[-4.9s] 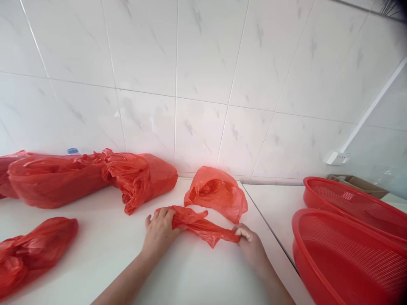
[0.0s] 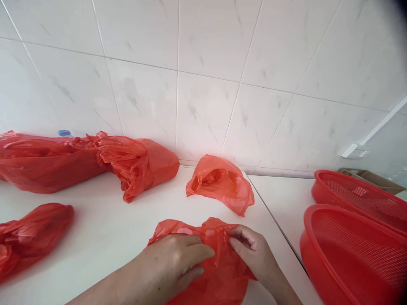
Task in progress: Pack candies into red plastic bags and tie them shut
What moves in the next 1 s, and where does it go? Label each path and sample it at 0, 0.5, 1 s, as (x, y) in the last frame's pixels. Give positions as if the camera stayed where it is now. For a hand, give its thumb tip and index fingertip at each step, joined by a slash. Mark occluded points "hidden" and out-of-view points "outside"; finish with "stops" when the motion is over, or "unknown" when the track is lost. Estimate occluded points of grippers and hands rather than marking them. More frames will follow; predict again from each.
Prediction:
empty red plastic bag: (207, 261) (196, 256) (196, 266)
right hand: (231, 237)/(228, 238) (229, 277)/(213, 256) (240, 229)/(237, 238)

